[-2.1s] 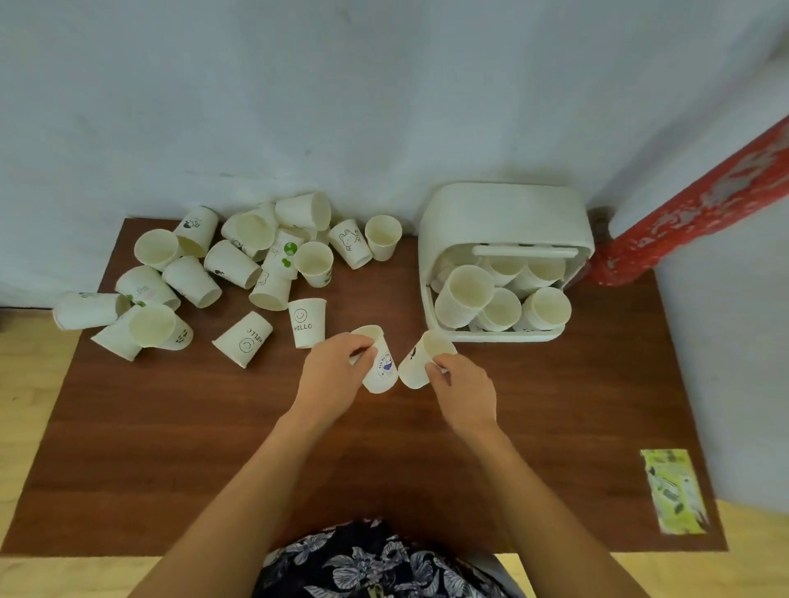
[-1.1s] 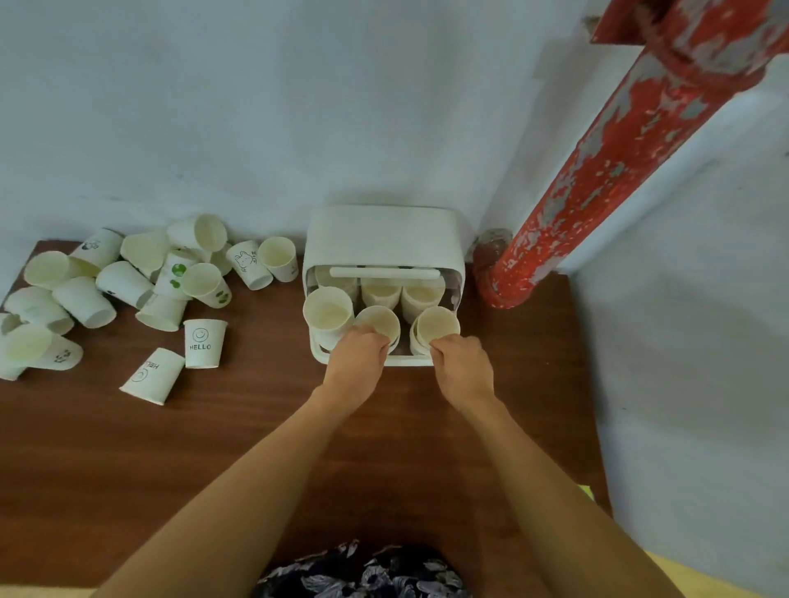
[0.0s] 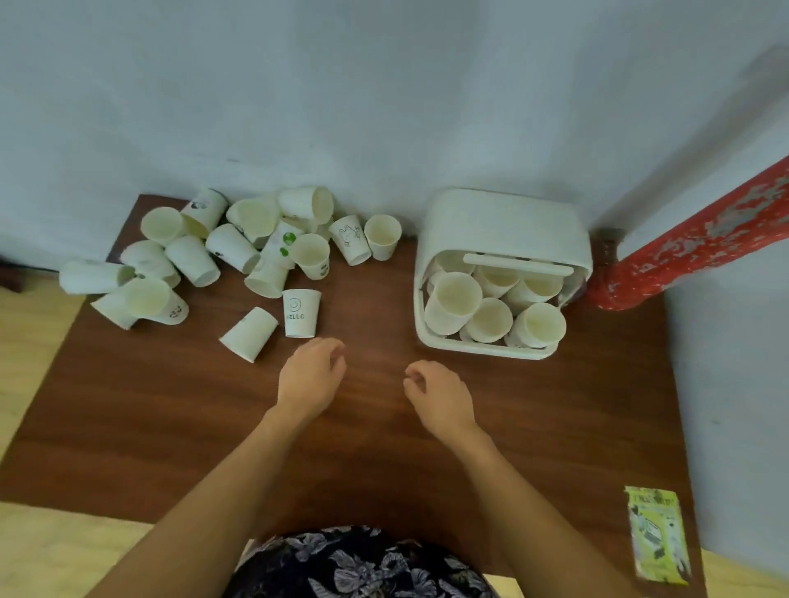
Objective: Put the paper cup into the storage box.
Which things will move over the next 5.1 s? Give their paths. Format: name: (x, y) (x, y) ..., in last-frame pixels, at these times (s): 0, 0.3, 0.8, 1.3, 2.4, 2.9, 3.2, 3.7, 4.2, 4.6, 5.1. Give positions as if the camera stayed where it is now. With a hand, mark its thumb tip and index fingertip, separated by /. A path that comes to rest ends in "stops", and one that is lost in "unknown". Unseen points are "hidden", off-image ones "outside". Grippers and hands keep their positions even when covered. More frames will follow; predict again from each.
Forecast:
smiley HELLO paper cup: (249, 334) (263, 334) (286, 344) (278, 338) (500, 304) (486, 316) (494, 316) (487, 321) stops
smiley HELLO paper cup: (301, 312) (301, 312) (307, 315) (330, 328) (585, 316) (544, 326) stops
paper cup with small dark drawing: (94, 277) (94, 277) (94, 277) (94, 277) (94, 277) (94, 277) (94, 277) (94, 277) (94, 277) (118, 279) (162, 313)
paper cup with black print: (155, 301) (155, 301) (155, 301) (155, 301) (155, 301) (155, 301) (155, 301) (155, 301) (155, 301) (159, 301) (222, 315)
left hand: (342, 354)/(343, 345) (240, 345)/(238, 329) (245, 330)/(247, 318) (249, 323)/(256, 311) (523, 328)/(522, 323) (497, 331)/(499, 345) (516, 340)/(517, 331) (321, 352)/(324, 350) (102, 299)/(105, 284) (90, 281)/(85, 264) (142, 330)/(149, 328)
right hand: (408, 378)/(406, 376) (329, 348)/(328, 342) (296, 309)/(300, 283) (328, 325)/(329, 322) (592, 339)/(584, 326) (548, 341)/(541, 347) (547, 342)/(542, 335) (368, 359)/(369, 352) (187, 325)/(188, 313) (145, 317)/(138, 293) (206, 326)/(207, 326)

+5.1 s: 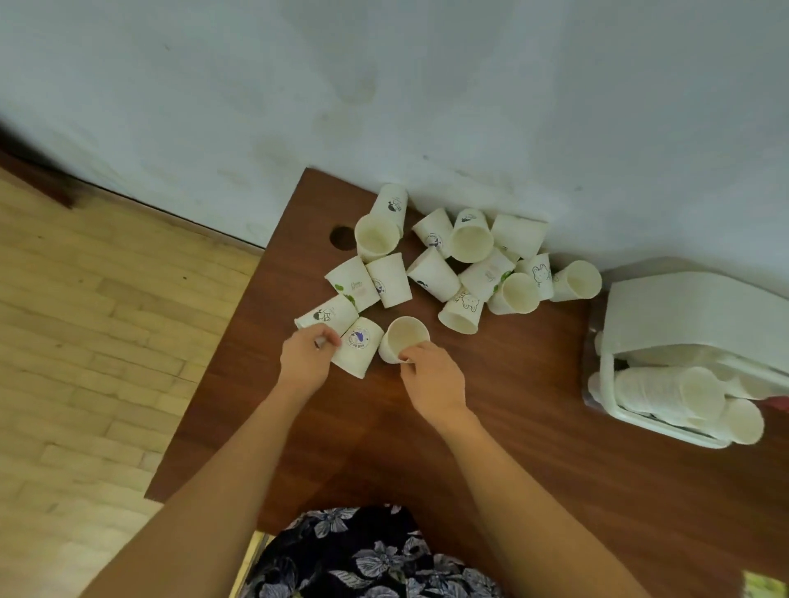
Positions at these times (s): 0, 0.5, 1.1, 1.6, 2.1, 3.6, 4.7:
paper cup with small dark drawing: (327, 317) (385, 343) (614, 427) (768, 424) (692, 405) (711, 413) (711, 413)
paper cup with black print: (404, 340) (475, 365) (663, 445) outside (743, 424) (754, 426) (754, 426)
paper cup with blue round drawing: (357, 346) (357, 346) (357, 346) (357, 346) (357, 346) (527, 319) (574, 380)
paper cup with green leaf and text: (514, 295) (514, 295) (514, 295) (514, 295) (514, 295) (514, 295) (562, 374)
left hand: (328, 345)/(341, 346) (378, 347)/(374, 316) (646, 452)/(643, 435) outside/(787, 456) (706, 426)/(701, 432) (505, 329)/(502, 314) (578, 391)/(573, 381)
right hand: (407, 360)/(400, 355) (486, 387)/(475, 379) (692, 469)/(681, 448) outside (752, 444)/(734, 444) (551, 344)/(561, 336) (636, 423)/(636, 413)

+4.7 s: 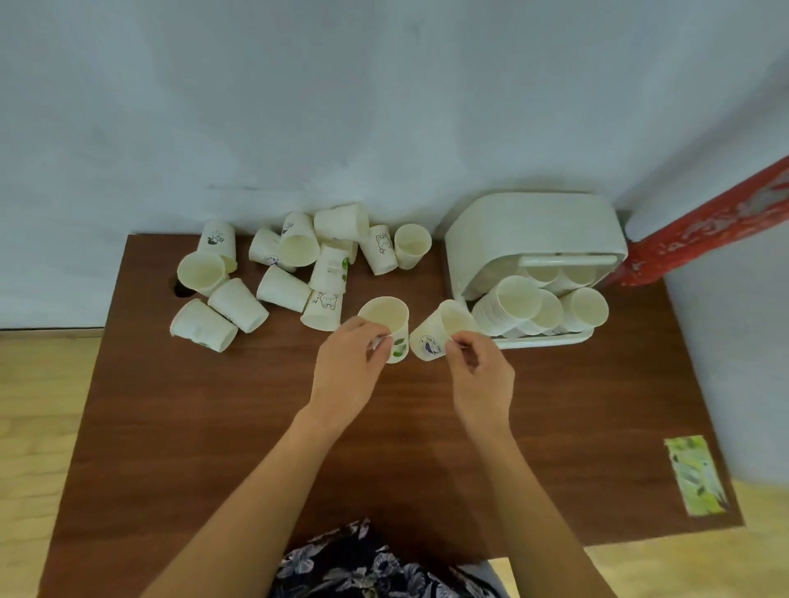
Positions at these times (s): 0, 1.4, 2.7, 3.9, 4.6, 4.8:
paper cup with blue round drawing: (440, 330) (567, 308) (586, 311) (586, 311) (586, 311) hidden
paper cup with green leaf and text: (386, 328) (541, 309) (544, 310) (544, 310) hidden hidden
paper cup with animal outline: (323, 308) hidden (323, 304) (453, 349) (589, 299) (576, 299)
paper cup with line drawing: (412, 245) (412, 245) (412, 243) (504, 345) (636, 301) (612, 302)
left hand: (389, 337)/(387, 331) (550, 322)/(552, 337) (338, 314)/(330, 302) (458, 350)/(461, 337) (607, 318)/(601, 316) (594, 312)/(585, 315)
right hand: (451, 345)/(449, 336) (591, 323)/(586, 331) (414, 276)/(409, 257) (525, 355)/(515, 343) (656, 321)/(641, 314) (631, 318)/(615, 321)

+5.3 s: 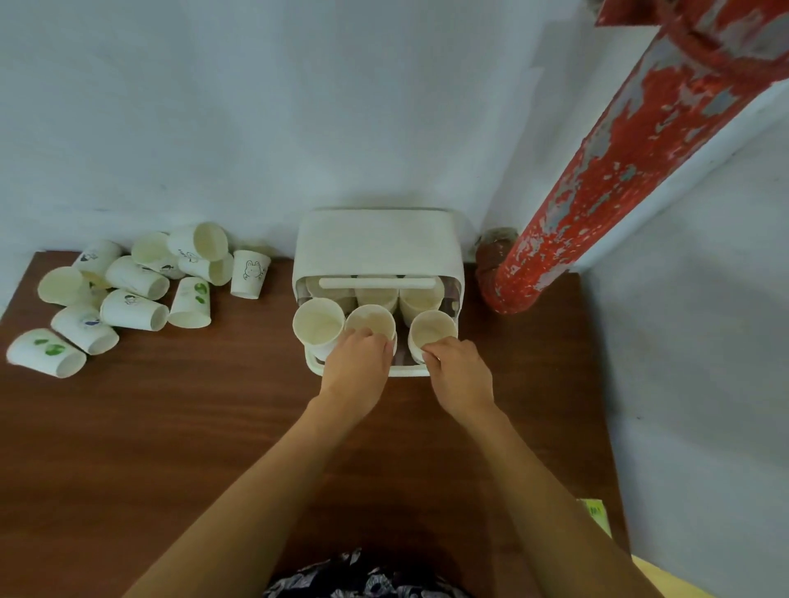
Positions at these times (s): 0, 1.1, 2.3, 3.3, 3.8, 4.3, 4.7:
paper cup with green leaves: (46, 353) (46, 353) (82, 360) (187, 377) (342, 340) (368, 330) (371, 335)
paper cup with green leaves: (191, 302) (191, 302) (187, 307) (281, 399) (441, 339) (430, 336) (432, 336)
left hand: (387, 335)/(382, 353) (222, 382)/(230, 377) (69, 356)/(62, 336) (174, 388)/(190, 373) (341, 363)/(343, 369) (373, 342)/(373, 360) (378, 352)/(376, 360)
right hand: (430, 350)/(424, 352) (286, 387)/(287, 395) (185, 323)/(171, 304) (296, 416)/(295, 395) (456, 366)/(462, 343) (433, 352)/(434, 336) (426, 351)/(420, 348)

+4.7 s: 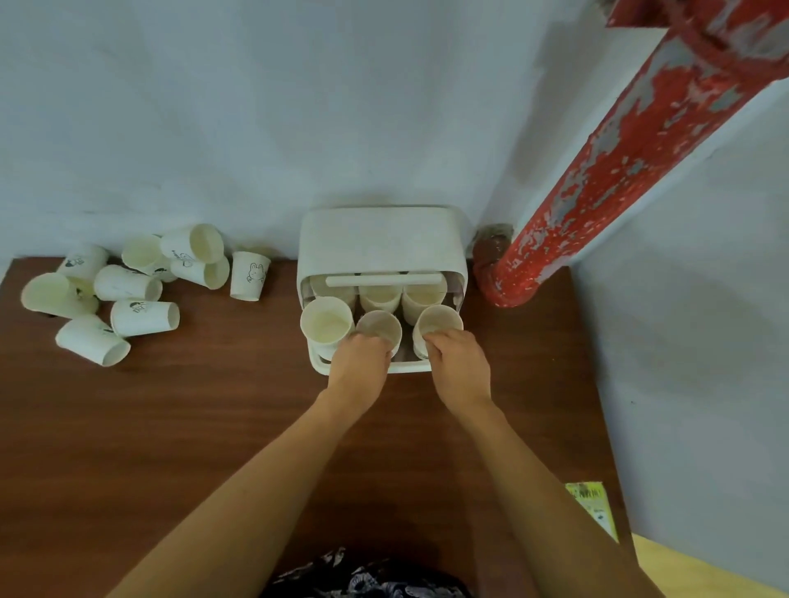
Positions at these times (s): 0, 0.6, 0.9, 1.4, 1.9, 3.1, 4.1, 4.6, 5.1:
white paper cup with small blue drawing: (92, 340) (92, 340) (92, 340) (98, 337) (133, 361) (376, 319) (377, 333) stops
paper cup with cat drawing: (249, 275) (249, 275) (249, 275) (240, 273) (230, 325) (449, 324) (429, 332) stops
left hand: (386, 348)/(384, 356) (237, 376)/(244, 374) (126, 347)/(133, 340) (88, 335)/(69, 311) (113, 356)/(122, 348) (384, 342)/(390, 334) (329, 375)/(336, 365) (129, 362)/(137, 351) (121, 321)/(114, 319)
right hand: (433, 345)/(426, 343) (298, 388)/(298, 391) (230, 351)/(228, 344) (220, 285)/(234, 253) (221, 313)/(230, 309) (450, 343)/(442, 339) (384, 379)/(381, 378) (225, 360)/(224, 352) (189, 259)/(203, 252)

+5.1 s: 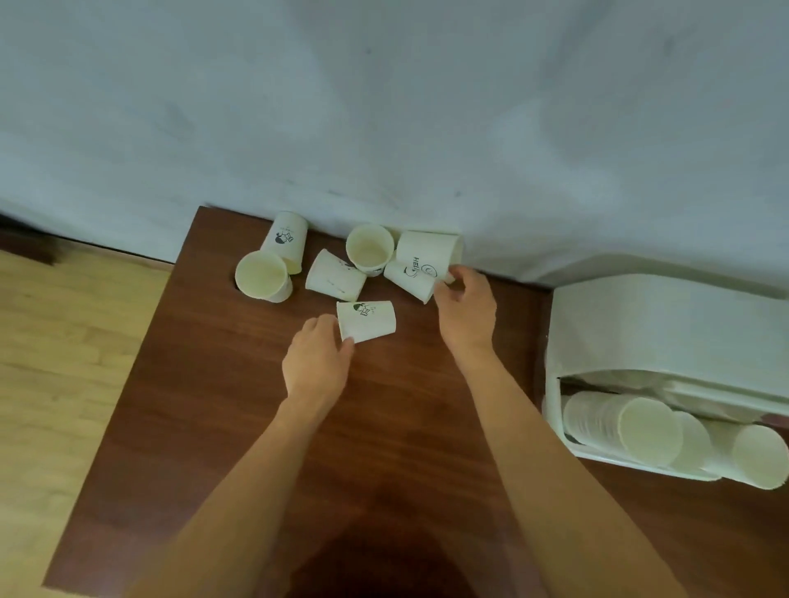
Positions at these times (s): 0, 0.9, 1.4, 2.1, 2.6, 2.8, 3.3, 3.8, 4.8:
paper cup with black cartoon: (365, 321) (459, 430) (722, 524) (699, 444) (687, 446) stops
smiley HELLO paper cup: (429, 256) (549, 427) outside (725, 443) (758, 462) stops
white paper cup with faint print: (335, 276) (335, 276) (335, 276) (335, 276) (335, 276) (335, 276) (335, 276) (341, 275) (482, 439)
paper cup with panda face: (409, 280) (409, 280) (409, 280) (409, 280) (409, 280) (409, 280) (409, 280) (412, 279) (576, 470)
left hand: (349, 335)/(337, 328) (463, 464)/(464, 443) outside/(752, 572) (722, 475)/(708, 482) (708, 505)/(702, 487) (569, 486)/(565, 471) (372, 357)/(368, 341) (335, 285)/(313, 253) (491, 474)/(496, 465)
right hand: (440, 281)/(448, 269) (568, 471)/(563, 445) outside (755, 482)/(727, 472) (777, 517)/(771, 488) (671, 519)/(654, 509) (471, 380)/(466, 373) (418, 299)/(427, 286) (608, 516)/(605, 499)

